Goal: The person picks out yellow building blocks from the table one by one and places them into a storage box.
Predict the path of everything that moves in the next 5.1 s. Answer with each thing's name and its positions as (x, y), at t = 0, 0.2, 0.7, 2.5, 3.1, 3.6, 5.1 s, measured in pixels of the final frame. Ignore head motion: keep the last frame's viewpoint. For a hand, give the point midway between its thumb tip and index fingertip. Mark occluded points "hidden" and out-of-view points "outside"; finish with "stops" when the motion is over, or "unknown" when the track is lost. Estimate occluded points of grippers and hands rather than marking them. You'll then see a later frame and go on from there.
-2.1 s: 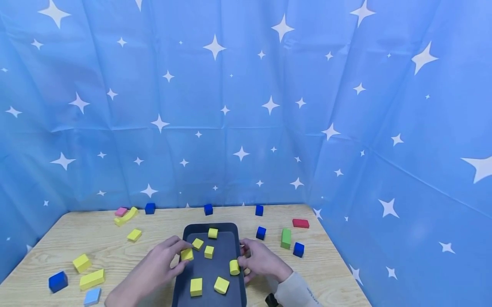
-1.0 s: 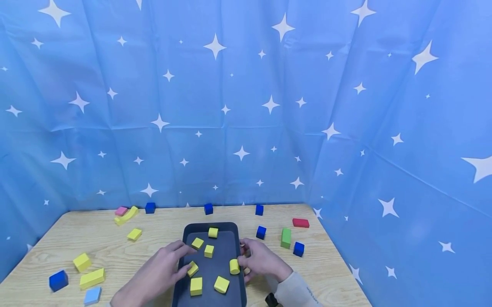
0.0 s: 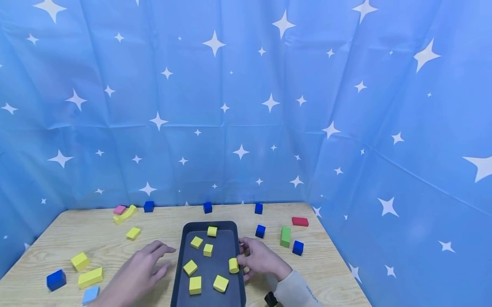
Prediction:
long yellow rectangular block: (91, 278) (91, 278) hidden (99, 275) (106, 271) (115, 267) (154, 254)
left hand: (180, 261) (172, 260) (142, 262) (106, 280) (113, 275) (124, 270) (165, 254)

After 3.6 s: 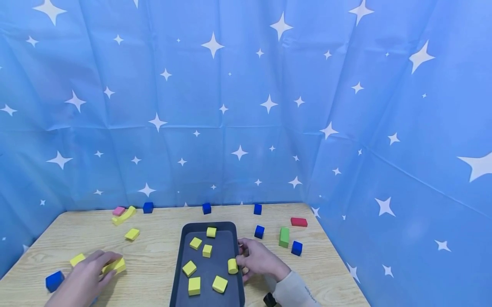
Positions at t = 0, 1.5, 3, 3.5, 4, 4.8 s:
long yellow rectangular block: (114, 268) (153, 254) (200, 256) (206, 260) (211, 270) (211, 270)
left hand: (123, 270) (164, 254) (210, 259) (217, 263) (212, 255) (181, 240)

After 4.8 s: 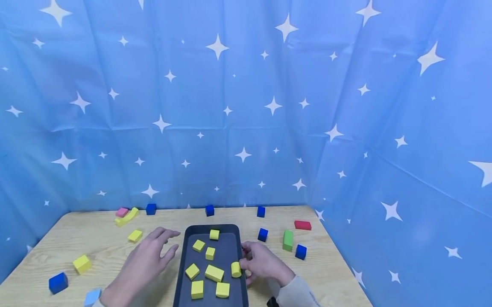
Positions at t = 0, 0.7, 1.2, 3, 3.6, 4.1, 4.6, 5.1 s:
yellow cube block: (81, 264) (81, 264) (81, 264) (82, 263) (85, 263) (88, 262) (90, 261) (97, 258)
left hand: (184, 242) (165, 240) (146, 240) (85, 271) (87, 268) (90, 267) (93, 264) (101, 262)

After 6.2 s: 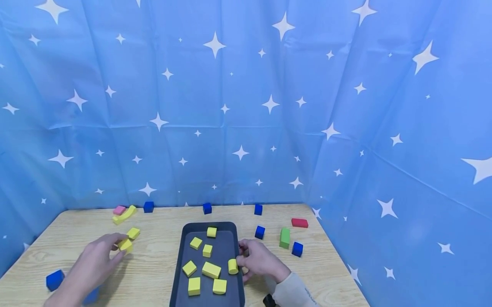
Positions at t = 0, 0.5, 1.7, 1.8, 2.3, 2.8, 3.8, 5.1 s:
yellow cube block: (125, 246) (140, 245) (168, 248) (172, 250) (187, 258) (199, 272) (205, 293) (204, 293)
left hand: (131, 247) (147, 245) (177, 250) (181, 251) (196, 261) (208, 277) (218, 293) (179, 241)

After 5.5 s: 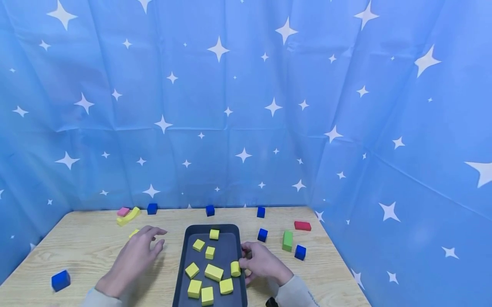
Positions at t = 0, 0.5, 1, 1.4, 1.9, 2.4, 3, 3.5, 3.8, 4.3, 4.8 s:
small flat yellow block: (134, 234) hidden hidden hidden (143, 241) (145, 244) (159, 249) (177, 258) (183, 271) (188, 291) (190, 297)
left hand: (170, 238) (160, 234) (155, 235) (154, 237) (152, 245) (156, 247) (173, 250) (190, 261) (197, 277) (204, 298) (205, 304)

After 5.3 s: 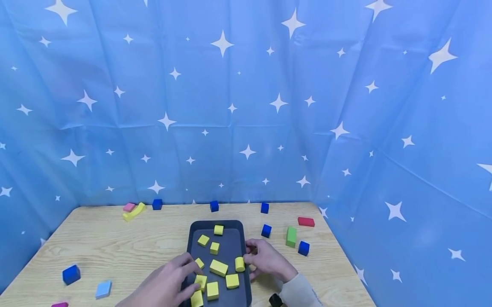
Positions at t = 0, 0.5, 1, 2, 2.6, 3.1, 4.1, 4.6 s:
wavy yellow block: (135, 212) (135, 212) (135, 212) (135, 212) (134, 213) (136, 213) (137, 221) (138, 223)
left hand: (209, 284) (192, 264) (174, 249) (135, 229) (131, 220) (137, 219) (138, 227) (138, 228)

